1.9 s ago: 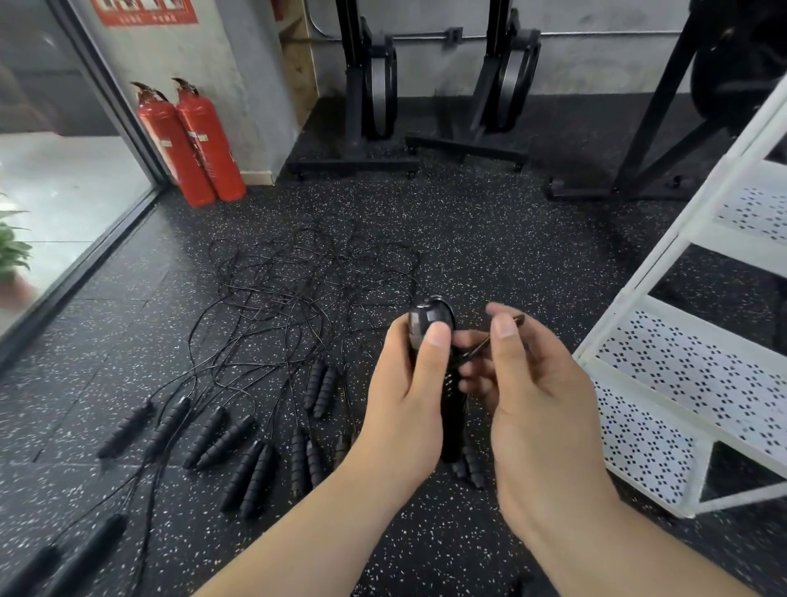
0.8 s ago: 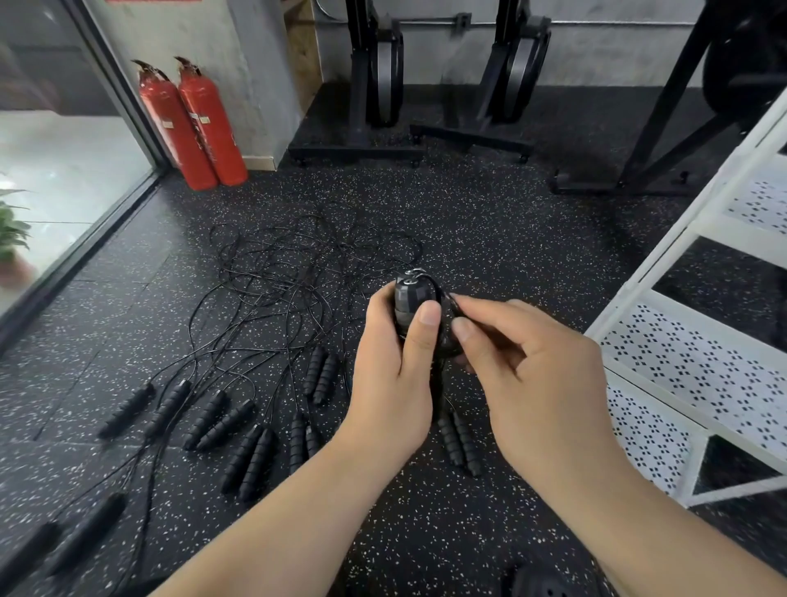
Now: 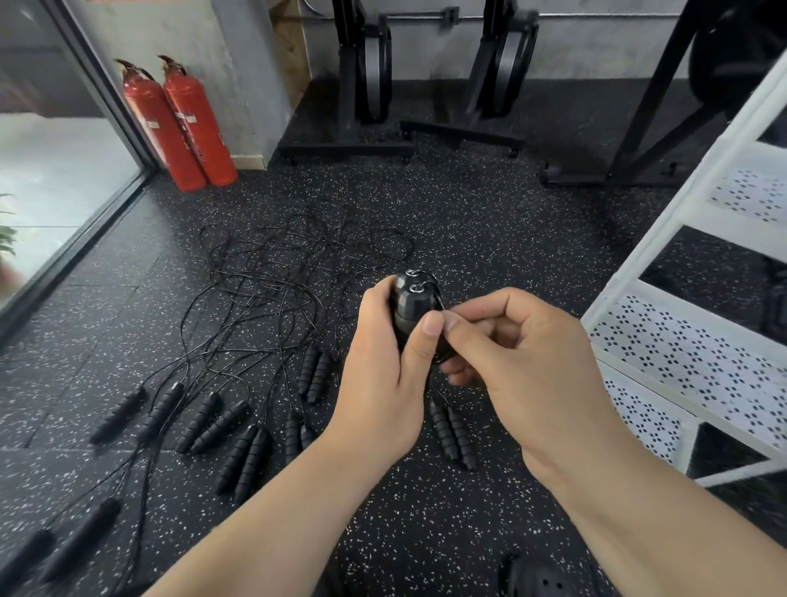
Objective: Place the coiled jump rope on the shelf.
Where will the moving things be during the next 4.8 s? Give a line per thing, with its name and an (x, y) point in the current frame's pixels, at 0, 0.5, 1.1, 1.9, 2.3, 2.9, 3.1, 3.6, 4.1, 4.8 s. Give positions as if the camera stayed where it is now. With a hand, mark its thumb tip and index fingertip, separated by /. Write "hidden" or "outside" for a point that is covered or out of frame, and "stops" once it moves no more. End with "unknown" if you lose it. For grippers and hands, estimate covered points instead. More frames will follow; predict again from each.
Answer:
black jump rope with foam handles: (422, 326) (430, 327) (432, 367) (436, 362) (414, 370) (453, 349) (467, 356) (533, 351) (654, 386) outside
left hand: (435, 315)/(424, 288) (440, 308)/(445, 285) (407, 289)/(464, 324) (418, 280)/(475, 318) (420, 296)/(433, 320) (444, 334)/(444, 296) (459, 343)/(457, 300) (512, 324)/(507, 308) (634, 360)/(637, 337) outside
right hand: (446, 319)/(451, 321) (445, 313)/(451, 321) (460, 296)/(464, 284) (471, 290)/(464, 283) (447, 303)/(436, 287) (478, 297)/(443, 306) (491, 302)/(452, 320) (558, 288)/(514, 308) (683, 310)/(624, 316) outside

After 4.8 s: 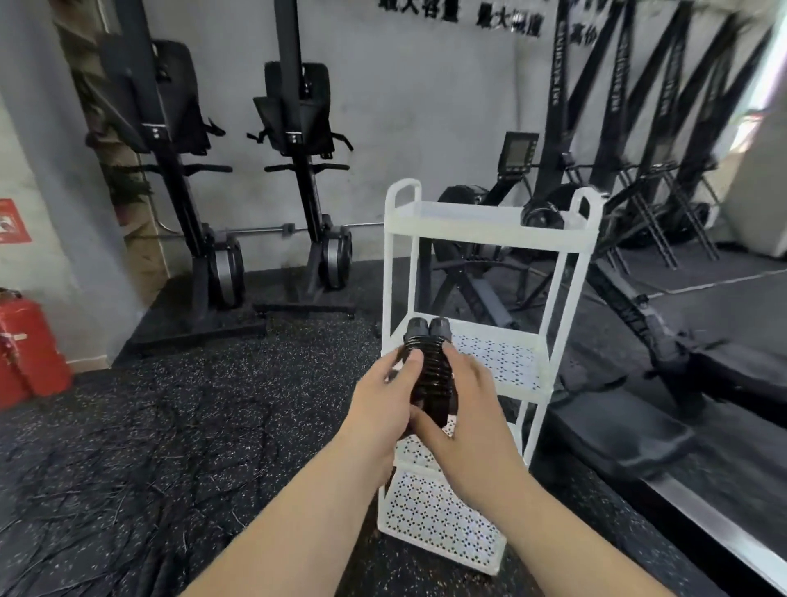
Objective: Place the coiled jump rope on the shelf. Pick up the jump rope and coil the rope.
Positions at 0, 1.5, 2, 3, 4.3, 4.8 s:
black jump rope with foam handles: (429, 369) (499, 200) (501, 204) (508, 216) hidden hidden
left hand: (421, 352)/(425, 346) (467, 245)/(477, 212) (470, 251)/(478, 213) (326, 402)/(323, 347) outside/(238, 557) outside/(252, 556)
right hand: (410, 407)/(439, 343) (484, 219)/(500, 210) (499, 225)/(514, 221) (350, 353)/(353, 365) (282, 570)/(298, 565) outside/(330, 572)

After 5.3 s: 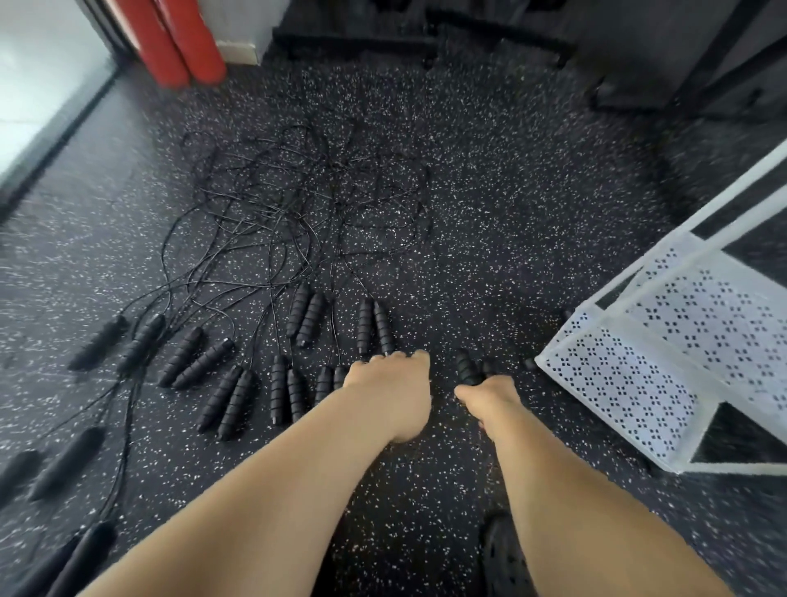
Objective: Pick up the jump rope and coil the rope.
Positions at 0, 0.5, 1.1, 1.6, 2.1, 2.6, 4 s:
black jump rope with foam handles: (476, 370) (529, 387) (470, 347) (449, 329) (431, 320) (471, 340) (417, 294)
left hand: (421, 395)/(421, 357) (517, 316)/(482, 342) (453, 327)/(456, 306) (435, 306)/(437, 270) (462, 295)/(429, 295) (500, 400)/(479, 328) (473, 294)/(491, 268)
right hand: (455, 393)/(474, 391) (481, 369)/(493, 387) (478, 347)/(460, 315) (458, 334)/(452, 312) (413, 374)/(422, 343) (526, 337)/(479, 305) (476, 291)/(477, 300)

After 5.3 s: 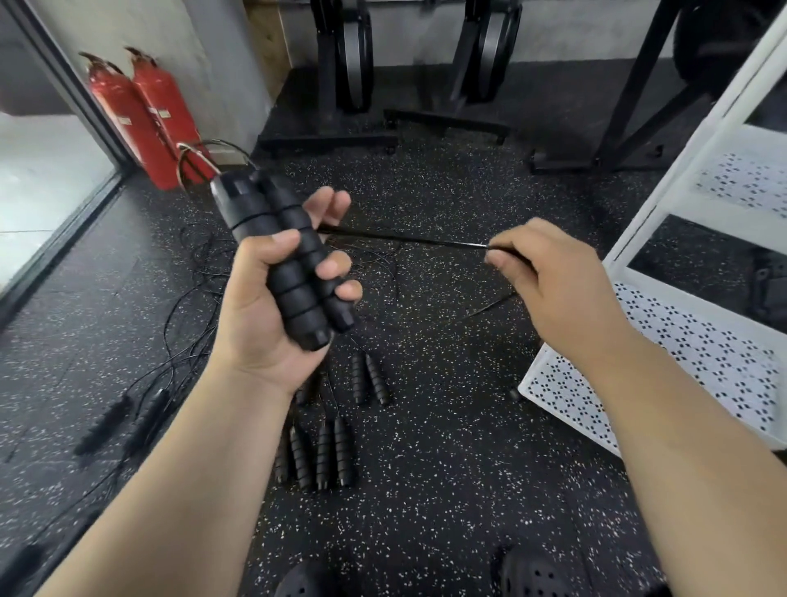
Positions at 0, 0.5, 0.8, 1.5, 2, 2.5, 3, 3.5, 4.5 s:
black jump rope with foam handles: (284, 259) (377, 307) (286, 273) (304, 288) (312, 290) (327, 290) (355, 306) (346, 313) (409, 322)
left hand: (306, 241)/(339, 201) (399, 291)/(428, 265) (306, 247)/(330, 228) (325, 261)/(342, 248) (336, 264)/(349, 253) (355, 266)/(358, 253) (382, 283)/(387, 272) (379, 302)/(379, 295) (421, 353)/(415, 329)
right hand: (495, 249)/(490, 252) (438, 283)/(433, 279) (461, 291)/(460, 312) (469, 289)/(476, 316) (457, 309)/(467, 333) (450, 312)/(452, 332) (445, 321)/(449, 336) (508, 282)/(514, 300) (452, 301)/(435, 293)

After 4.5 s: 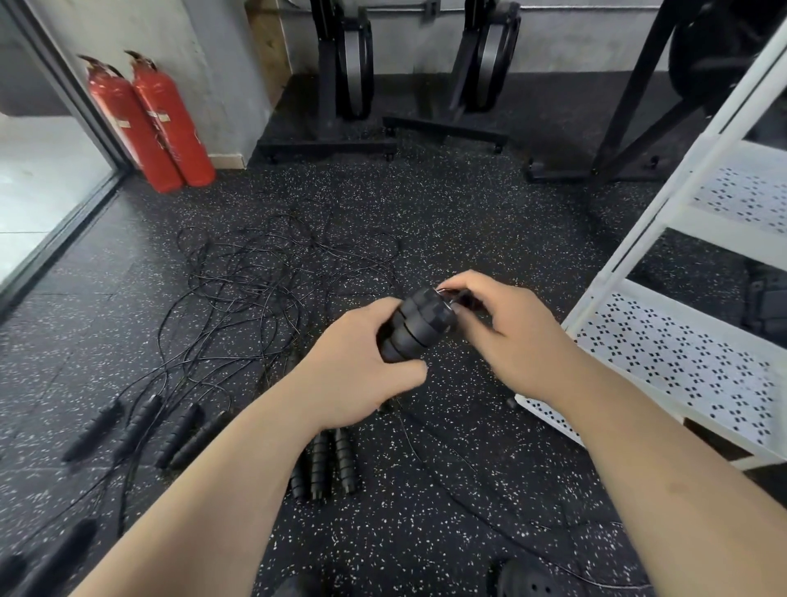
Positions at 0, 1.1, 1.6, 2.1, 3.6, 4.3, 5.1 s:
black jump rope with foam handles: (408, 332) (329, 324) (350, 339) (392, 313) (408, 344) (367, 367) (413, 361)
left hand: (420, 364)/(414, 340) (354, 296)/(348, 309) (362, 309)/(364, 323) (363, 281)/(408, 313) (388, 363)/(384, 327) (351, 384)/(341, 360) (399, 380)/(400, 344)
right hand: (452, 312)/(435, 304) (378, 339)/(366, 325) (367, 353)/(376, 322) (418, 298)/(422, 318) (430, 292)/(421, 342) (422, 354)/(419, 357) (421, 325)/(426, 344)

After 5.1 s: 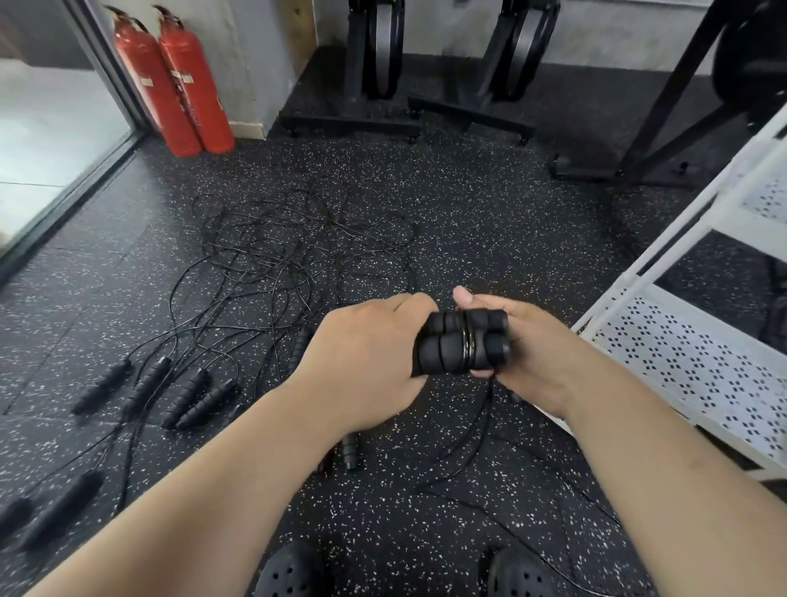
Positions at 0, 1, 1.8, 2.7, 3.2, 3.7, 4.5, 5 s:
black jump rope with foam handles: (440, 342) (432, 376) (460, 355) (450, 379) (468, 358) (452, 351) (422, 320) (461, 384)
left hand: (425, 360)/(429, 324) (404, 382)/(406, 363) (440, 372)/(452, 334) (429, 384)/(434, 355) (454, 373)/(461, 325) (441, 367)/(442, 314) (407, 330)/(393, 300) (441, 384)/(441, 352)
right hand: (450, 307)/(455, 326) (452, 347)/(450, 348) (470, 314)/(482, 340) (452, 342)/(450, 343) (465, 312)/(474, 337) (443, 307)/(441, 325) (430, 343)/(422, 379) (450, 339)/(452, 334)

